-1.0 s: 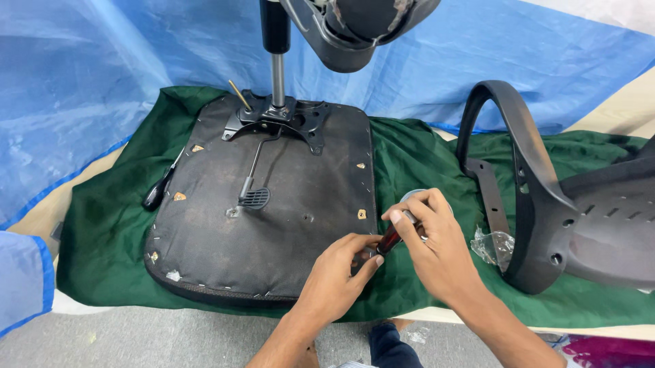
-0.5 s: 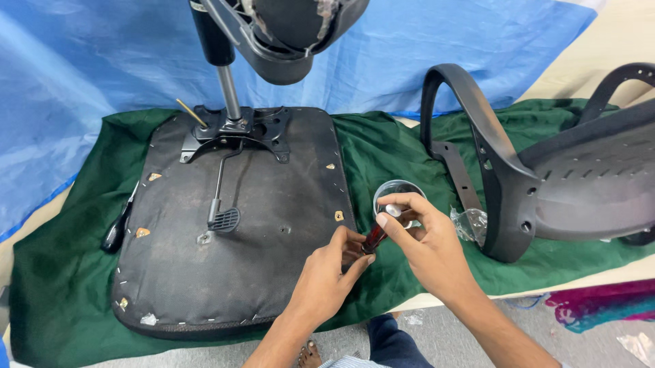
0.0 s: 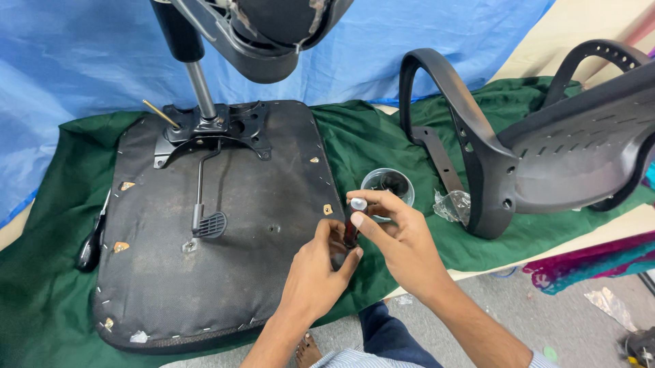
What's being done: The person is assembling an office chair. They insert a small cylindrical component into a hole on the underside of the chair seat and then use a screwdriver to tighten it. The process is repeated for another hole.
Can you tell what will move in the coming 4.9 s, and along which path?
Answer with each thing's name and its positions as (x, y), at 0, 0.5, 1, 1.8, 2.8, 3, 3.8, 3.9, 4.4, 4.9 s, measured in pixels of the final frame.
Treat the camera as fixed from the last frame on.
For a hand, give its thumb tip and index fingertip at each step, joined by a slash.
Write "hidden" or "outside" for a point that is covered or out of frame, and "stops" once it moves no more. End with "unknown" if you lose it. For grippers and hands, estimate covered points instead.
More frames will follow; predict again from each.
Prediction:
red-handled screwdriver with silver cap: (353, 224) (351, 224) (359, 232) (364, 233) (363, 229) (368, 227) (365, 242) (367, 242) (365, 239) (366, 234)
left hand: (357, 252)/(342, 235) (356, 248)/(349, 237) (347, 244)/(356, 200) (372, 238)/(368, 218) (373, 236)/(355, 210) (374, 243)/(368, 216) (379, 246)/(367, 227) (378, 248)/(371, 219) (375, 248)/(370, 224) (375, 244)/(349, 234)
right hand: (357, 218)/(349, 197) (351, 228)/(352, 207) (356, 239)/(359, 210) (384, 226)/(361, 219) (359, 232)/(360, 214) (375, 231)/(361, 211) (368, 234)/(370, 218) (370, 236)/(373, 219) (374, 232)/(371, 223) (365, 235)/(361, 224)

